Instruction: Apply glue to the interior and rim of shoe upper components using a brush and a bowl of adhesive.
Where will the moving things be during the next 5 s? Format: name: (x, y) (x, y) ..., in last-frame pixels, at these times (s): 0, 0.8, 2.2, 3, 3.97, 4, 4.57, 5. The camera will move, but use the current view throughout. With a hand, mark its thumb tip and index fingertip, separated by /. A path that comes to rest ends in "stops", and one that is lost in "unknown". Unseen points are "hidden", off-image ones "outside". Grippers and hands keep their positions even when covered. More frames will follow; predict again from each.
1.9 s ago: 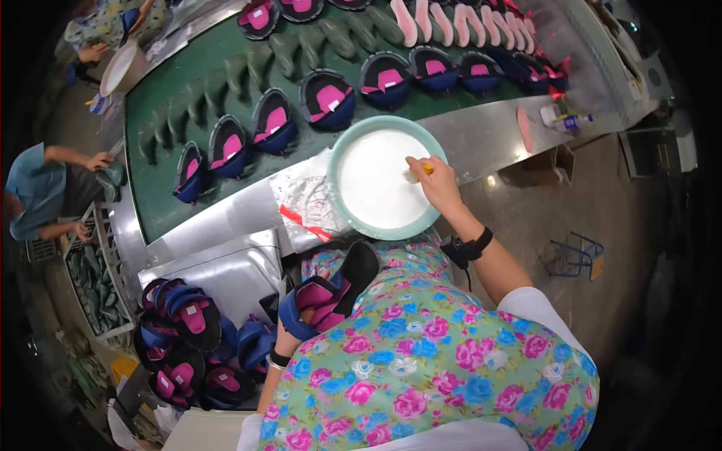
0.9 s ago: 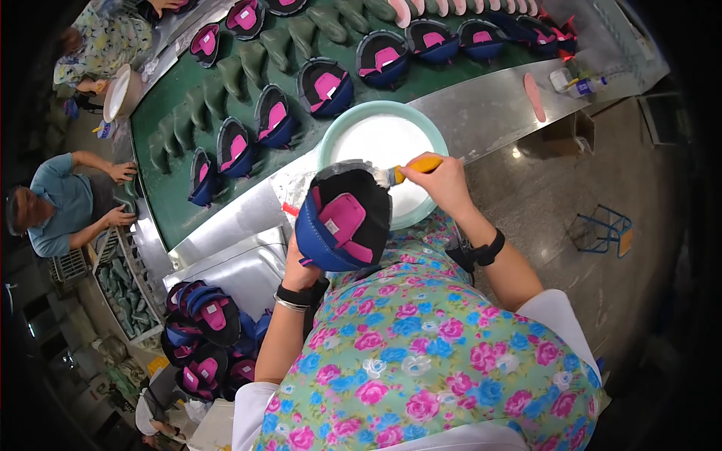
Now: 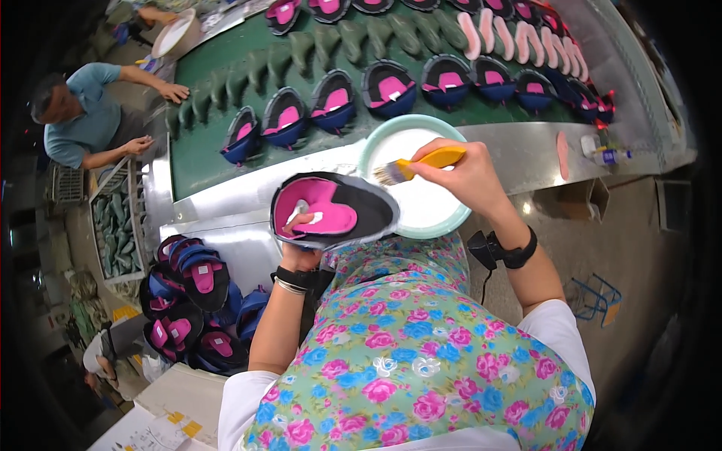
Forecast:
yellow-handled glue brush: (417, 165) (470, 308) (399, 355) (453, 296) (393, 172) (384, 178) (403, 192) (403, 184)
navy and pink shoe upper: (333, 211) (339, 268) (356, 193) stops
navy and pink shoe upper: hidden hidden (340, 314) (352, 312) (340, 229) (343, 229) (324, 201) (322, 198)
left hand: (310, 217)/(323, 202) (312, 273)/(325, 267) (322, 339)/(315, 321) (334, 329)/(331, 307) (326, 247)/(318, 229) (329, 247)/(321, 228) (297, 225)/(296, 207) (300, 223)/(297, 208)
right hand: (415, 170)/(418, 164) (475, 300)/(475, 304) (386, 341)/(381, 340) (436, 286)/(432, 289) (396, 179)/(394, 167) (389, 183)/(387, 170) (395, 188)/(406, 193) (401, 184)/(406, 181)

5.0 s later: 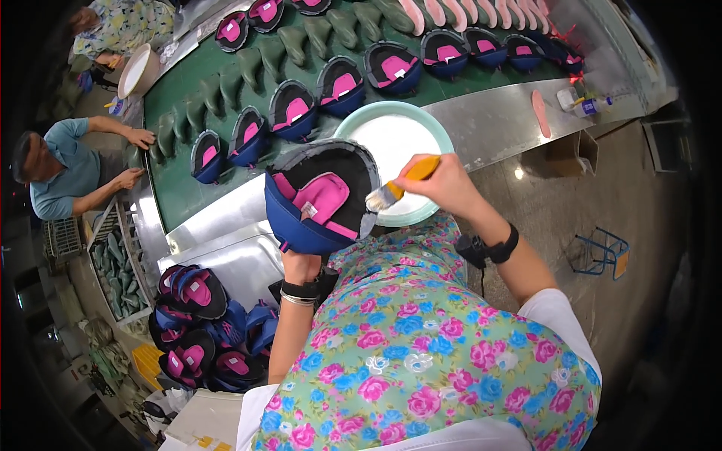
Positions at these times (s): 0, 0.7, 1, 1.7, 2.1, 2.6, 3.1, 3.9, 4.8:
yellow-handled glue brush: (402, 184) (357, 212) (416, 179) (464, 292) (429, 290) (435, 283) (449, 287) (436, 289) (370, 263)
navy and pink shoe upper: (322, 197) (366, 234) (398, 239) (305, 182) (319, 184) stops
navy and pink shoe upper: (200, 292) (200, 292) (200, 292) (200, 292) (200, 292) (200, 292) (200, 292) (200, 292) (206, 232)
left hand: (300, 223)/(297, 208) (358, 218)/(371, 200) (375, 239)/(382, 233) (288, 217)/(287, 209) (302, 213)/(301, 211) (293, 218)/(299, 223) (277, 109)/(265, 94) (276, 252)/(273, 241) (236, 257)/(231, 260)
right hand: (400, 183)/(405, 180) (370, 223)/(353, 209) (421, 182)/(422, 180) (449, 281)/(446, 286) (432, 283)/(428, 293) (437, 278)/(432, 289) (443, 265)/(441, 271) (440, 262)/(438, 279) (350, 260)/(351, 265)

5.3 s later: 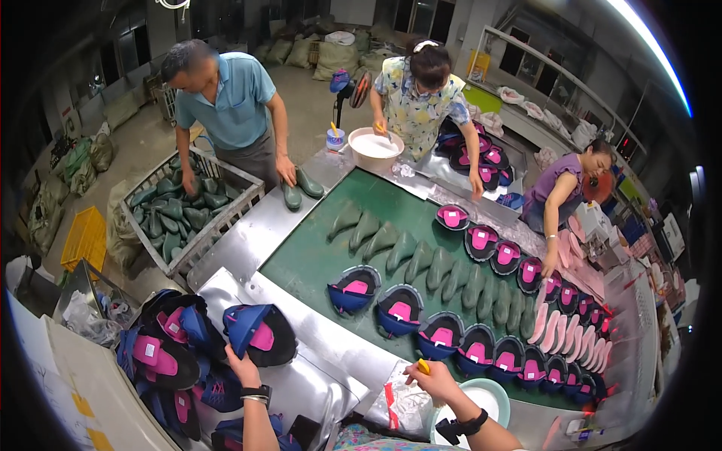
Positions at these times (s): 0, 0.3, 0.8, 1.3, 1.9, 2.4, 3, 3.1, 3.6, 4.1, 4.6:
yellow-handled glue brush: (426, 373) (403, 368) (389, 359) (412, 416) (467, 435) (480, 430) (478, 437) (483, 441) (501, 422) (456, 398) (458, 400)
navy and pink shoe upper: (259, 334) (253, 327) (356, 346) (342, 387) outside (410, 438) (423, 408) (424, 404) (409, 403) (410, 436) (321, 328)
left hand: (241, 348)/(231, 342) (240, 351)/(225, 342) (325, 385)/(319, 359) (321, 398)/(327, 385) outside (394, 440)/(397, 426) (410, 416)/(411, 402) (415, 412)/(414, 401) (401, 400)/(404, 396) (405, 427)/(409, 422) (301, 333)/(310, 329)
right hand: (409, 368)/(407, 373) (386, 365)/(383, 364) (358, 367)/(363, 363) (401, 419)/(400, 410) (466, 436)/(469, 434) (479, 436)/(482, 428) (481, 434)/(476, 440) (488, 437)/(482, 441) (498, 422)/(499, 421) (456, 404)/(454, 398) (464, 394)/(462, 399)

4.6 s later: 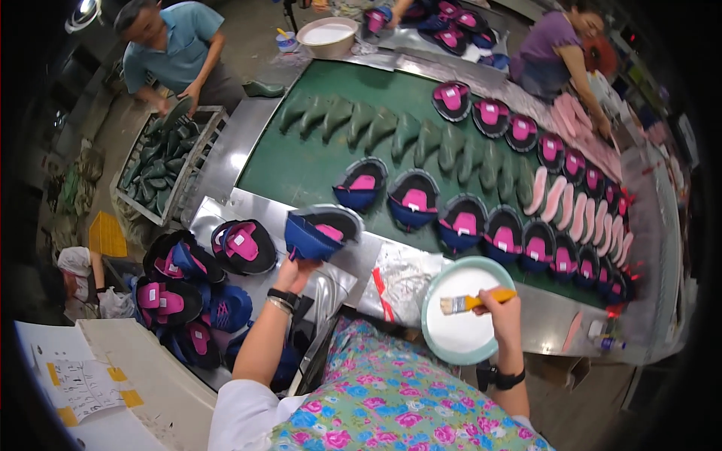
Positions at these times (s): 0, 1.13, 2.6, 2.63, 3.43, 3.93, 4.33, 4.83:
yellow-handled glue brush: (476, 300) (336, 274) (460, 318) (462, 319) (455, 322) (444, 334) (450, 287) (332, 306)
navy and pink shoe upper: (323, 232) (320, 173) stops
navy and pink shoe upper: (245, 246) (273, 253) (368, 343) (371, 339) (408, 311) (392, 290) (376, 303) (348, 328)
left hand: (299, 243)/(310, 236) (258, 267)/(245, 251) (338, 346)/(346, 324) (339, 344)/(347, 322) (390, 309)/(390, 283) (369, 292)/(370, 274) (355, 296)/(358, 277) (336, 295)/(350, 290)
right hand: (482, 292)/(481, 299) (328, 276)/(328, 268) (457, 318)/(461, 315) (458, 318)/(462, 315) (454, 319)/(458, 324) (446, 337)/(448, 335) (445, 291)/(449, 284) (337, 316)/(330, 302)

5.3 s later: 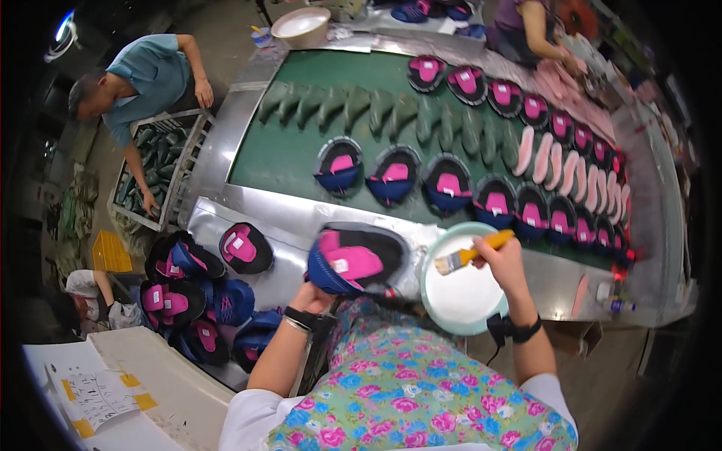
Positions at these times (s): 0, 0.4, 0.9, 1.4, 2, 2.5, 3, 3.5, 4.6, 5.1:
yellow-handled glue brush: (473, 251) (448, 247) (413, 227) (323, 263) (453, 269) (463, 288) (466, 279) (453, 307) (371, 237) (392, 226)
navy and pink shoe upper: (357, 259) (285, 166) (299, 159) stops
navy and pink shoe upper: (246, 248) (246, 248) (248, 255) (305, 218) (338, 307) (367, 303) (413, 296) (396, 273) (356, 297) (255, 203)
left hand: (329, 265)/(331, 249) (281, 186)/(281, 178) (235, 252)/(228, 243) (290, 248)/(283, 233) (319, 302)/(320, 287) (341, 316)/(350, 301) (387, 294)/(394, 271) (371, 276)/(373, 249) (343, 291)/(356, 271) (243, 218)/(251, 210)
right hand: (475, 242)/(475, 251) (451, 235)/(452, 243) (403, 211)/(404, 224) (320, 268)/(310, 250) (455, 258)/(449, 261) (459, 289)/(464, 286) (464, 285)/(468, 277) (455, 302)/(454, 306) (371, 242)/(372, 237) (395, 216)/(397, 223)

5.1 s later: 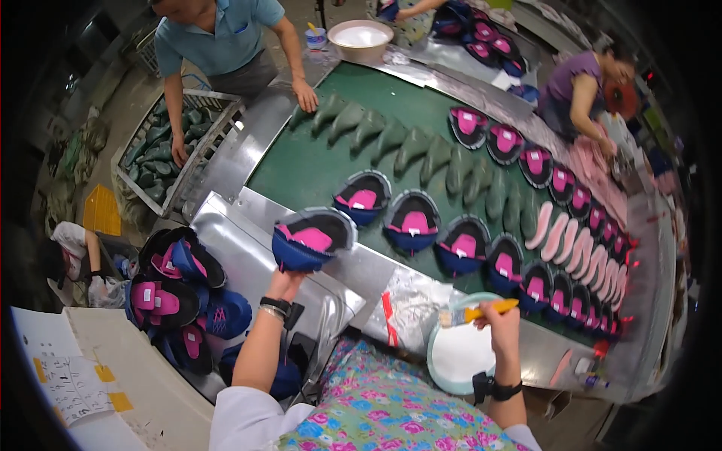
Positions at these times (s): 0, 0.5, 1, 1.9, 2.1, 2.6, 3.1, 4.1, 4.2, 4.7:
yellow-handled glue brush: (477, 312) (442, 286) (397, 272) (470, 350) (498, 354) (490, 360) (481, 369) (457, 337) (461, 335) (450, 347)
navy and pink shoe upper: (312, 238) (316, 165) stops
navy and pink shoe upper: (197, 260) (197, 260) (210, 254) (365, 313) (390, 386) (408, 354) (433, 345) (411, 364) (407, 363) (399, 354)
left hand: (293, 251)/(301, 242) (302, 202)/(296, 194) (197, 270)/(179, 271) (351, 344)/(356, 323) (379, 373)/(385, 356) (389, 365)/(397, 348) (425, 353)/(432, 326) (404, 356)/(420, 343) (401, 351)/(418, 343) (391, 334)/(414, 337)
right hand: (483, 304)/(481, 310) (444, 271)/(445, 283) (381, 265)/(382, 272) (452, 356)/(451, 346) (497, 347)/(494, 348) (485, 364)/(490, 358) (482, 366)/(478, 370) (454, 349)/(453, 336) (457, 345)/(456, 334) (454, 351)/(452, 342)

